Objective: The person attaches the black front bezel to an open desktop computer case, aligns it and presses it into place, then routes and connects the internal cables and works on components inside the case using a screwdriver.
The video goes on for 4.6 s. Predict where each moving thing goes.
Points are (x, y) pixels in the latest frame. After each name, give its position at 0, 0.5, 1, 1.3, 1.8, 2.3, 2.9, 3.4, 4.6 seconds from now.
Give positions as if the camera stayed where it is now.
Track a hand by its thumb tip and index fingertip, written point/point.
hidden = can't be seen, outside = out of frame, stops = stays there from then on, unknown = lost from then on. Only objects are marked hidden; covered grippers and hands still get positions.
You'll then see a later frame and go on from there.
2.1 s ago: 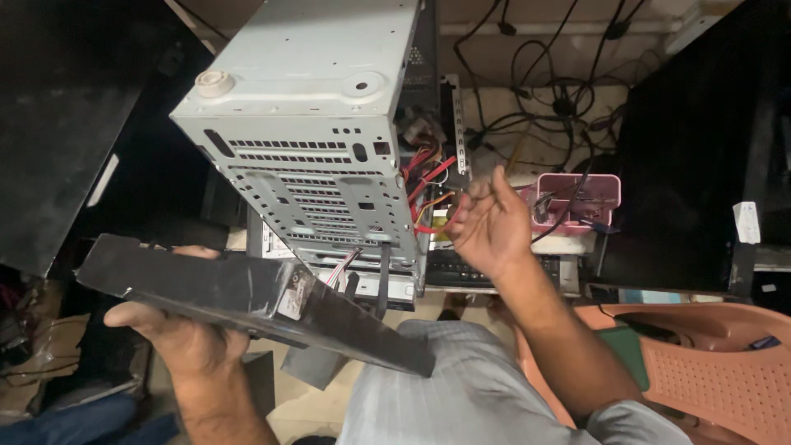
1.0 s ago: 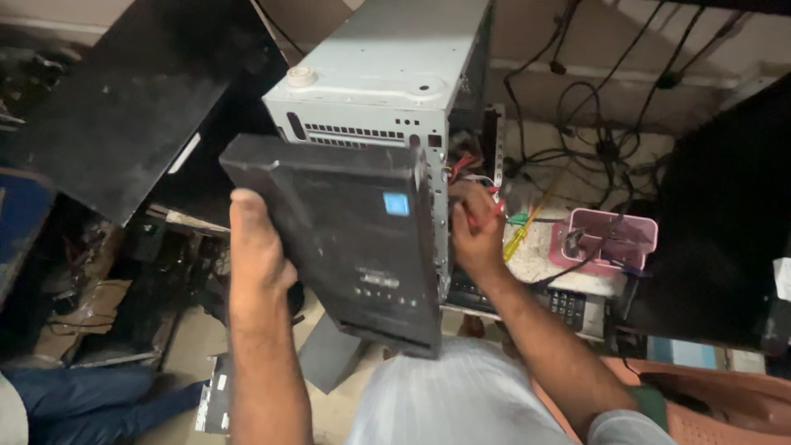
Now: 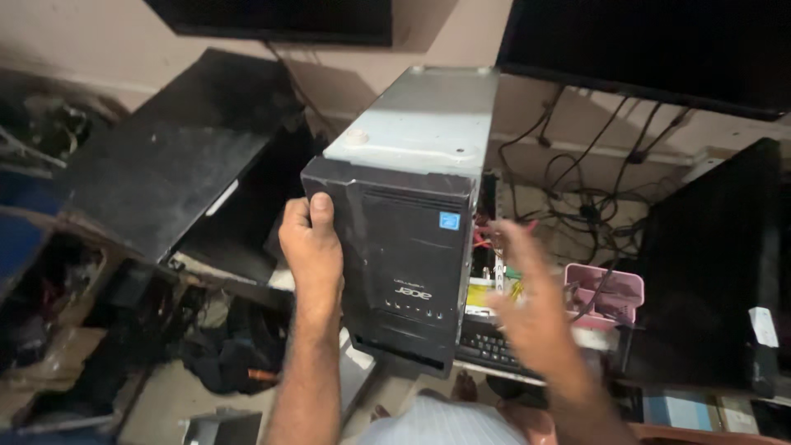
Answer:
black Acer front bezel: (395, 262) (401, 258) (404, 256) (398, 253) (410, 252) (412, 243) (417, 243) (417, 240) (399, 267)
light grey computer case: (414, 148) (417, 145) (420, 143) (419, 146) (418, 138) (415, 127) (413, 117) (415, 115) (382, 137)
left hand: (322, 193)/(325, 213) (334, 191)/(327, 201) (345, 190)/(349, 183) (342, 188)/(346, 177) (359, 210)/(357, 176) (359, 210)/(350, 169) (365, 195)/(353, 159) (370, 190)/(337, 155) (487, 129)/(449, 145)
right hand: (487, 290)/(511, 226) (432, 266)/(482, 207) (432, 266)/(490, 212) (429, 268)/(490, 211) (435, 255)/(489, 193) (450, 252)/(482, 185) (458, 228)/(485, 167) (456, 211)/(466, 179) (423, 295)/(452, 276)

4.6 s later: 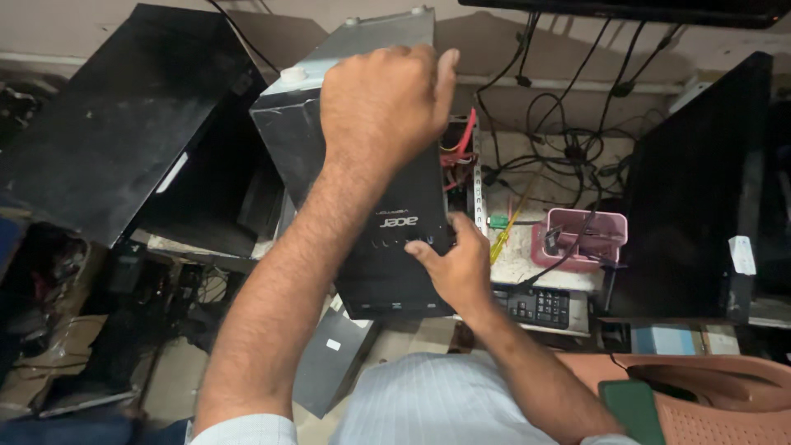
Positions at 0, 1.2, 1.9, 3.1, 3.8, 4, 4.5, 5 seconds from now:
black Acer front bezel: (377, 216) (383, 197) (394, 200) (329, 241) (110, 396) outside outside outside
light grey computer case: (346, 80) (378, 81) (391, 88) (367, 165) (274, 218) (268, 267) outside outside
bundle of red and multicoloured internal cables: (460, 146) (460, 146) (460, 146) (443, 172) (394, 215) (366, 296) outside outside
left hand: (452, 55)/(415, 79) (342, 249)/(311, 224) (344, 272)/(344, 255) (297, 271)/(293, 259) (287, 336)/(299, 311) (274, 376)/(284, 346) outside outside
right hand: (406, 243)/(434, 222) (423, 261)/(452, 219) (410, 264)/(432, 228) (452, 100)/(453, 96) (427, 76)/(430, 83) (425, 122)/(429, 115) (262, 395)/(236, 370) (288, 380)/(278, 373)

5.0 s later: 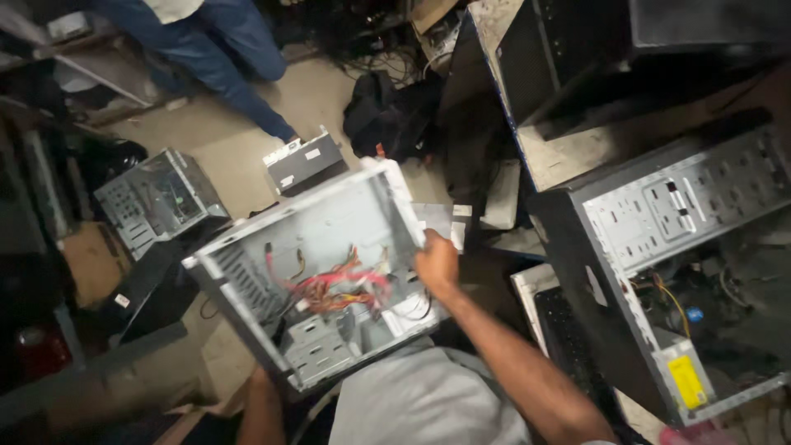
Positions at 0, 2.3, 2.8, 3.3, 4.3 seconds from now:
light grey computer case: (324, 278) (446, 238) stops
bundle of red and multicoloured internal cables: (336, 287) (410, 208) stops
left hand: (273, 330)/(283, 314) (642, 232)/(656, 217) (629, 254)/(644, 242) (636, 252)/(649, 235) (601, 309)/(595, 299)

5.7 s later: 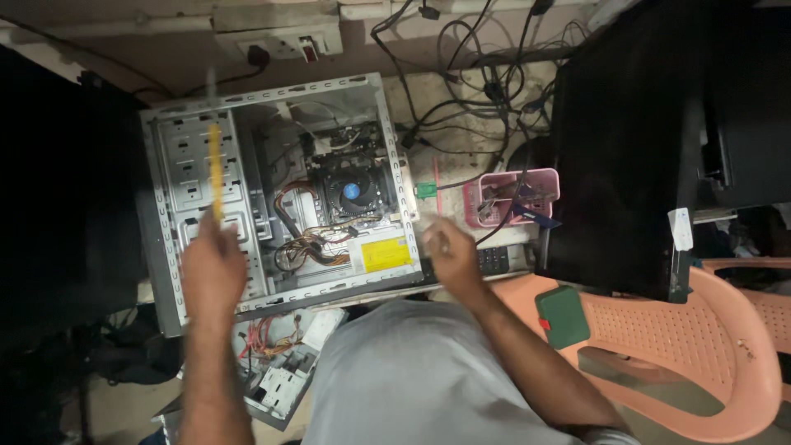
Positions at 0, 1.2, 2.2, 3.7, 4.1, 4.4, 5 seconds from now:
long yellow screwdriver: (216, 179) (172, 223) (176, 214) (171, 223) (171, 218) stops
black monitor cable: (463, 182) (429, 172) hidden (457, 173) (455, 177) (458, 173) (448, 179)
left hand: (237, 229)/(224, 207) (182, 229)/(156, 214) (189, 215)/(152, 196) (195, 228)/(157, 215) (191, 228)/(156, 216) (196, 228)/(159, 215) (197, 230)/(154, 220)
right hand: (423, 240)/(419, 220) (402, 186)/(390, 176) (378, 183)/(380, 172) (409, 172)/(404, 165) (411, 173)/(405, 166) (417, 148)/(421, 135) (391, 156)/(391, 155)

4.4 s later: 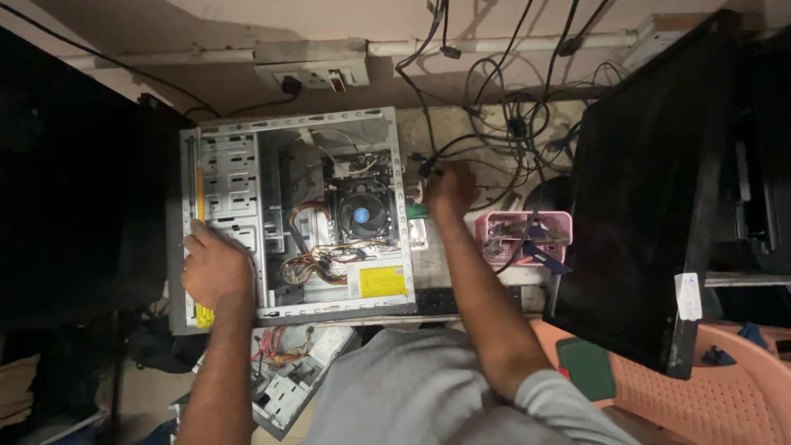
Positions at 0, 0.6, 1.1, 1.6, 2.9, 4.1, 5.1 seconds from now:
black monitor cable: (476, 206) (466, 211) (465, 213) (462, 213) (457, 212) (463, 213) (464, 212)
right hand: (439, 178)/(444, 165) (414, 183)/(414, 182) (411, 192)/(408, 190) (410, 191)/(403, 188) (412, 185)/(413, 187) (408, 190)/(405, 183) (409, 195)/(405, 187)

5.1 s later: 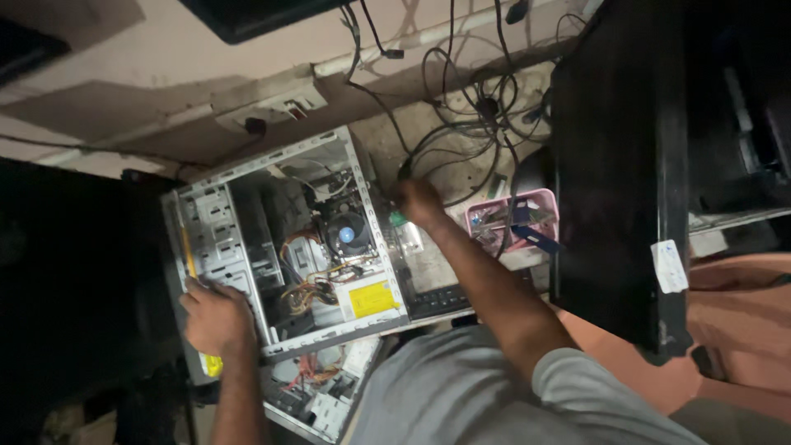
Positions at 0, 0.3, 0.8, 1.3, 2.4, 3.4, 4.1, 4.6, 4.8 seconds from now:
long yellow screwdriver: (194, 274) (194, 273) (204, 264) (208, 264) (194, 269) (203, 282) (220, 277) (332, 244) (356, 230)
black power cable: (504, 245) (504, 245) (506, 256) (469, 258) (466, 264) (462, 246) (446, 217) stops
left hand: (220, 285)/(186, 280) (221, 285)/(187, 278) (233, 286)/(202, 270) (233, 280)/(214, 266) (224, 285)/(212, 280) (209, 296)/(184, 294) (241, 289)/(240, 286) (321, 264)/(320, 260) (265, 246)/(243, 237)
right hand: (398, 197)/(392, 191) (426, 238)/(419, 232) (469, 292)/(466, 285) (454, 313)/(459, 309) (435, 282)/(423, 270) (430, 271)/(420, 262) (405, 274)/(394, 252) (380, 293)/(372, 287) (386, 259)/(378, 255)

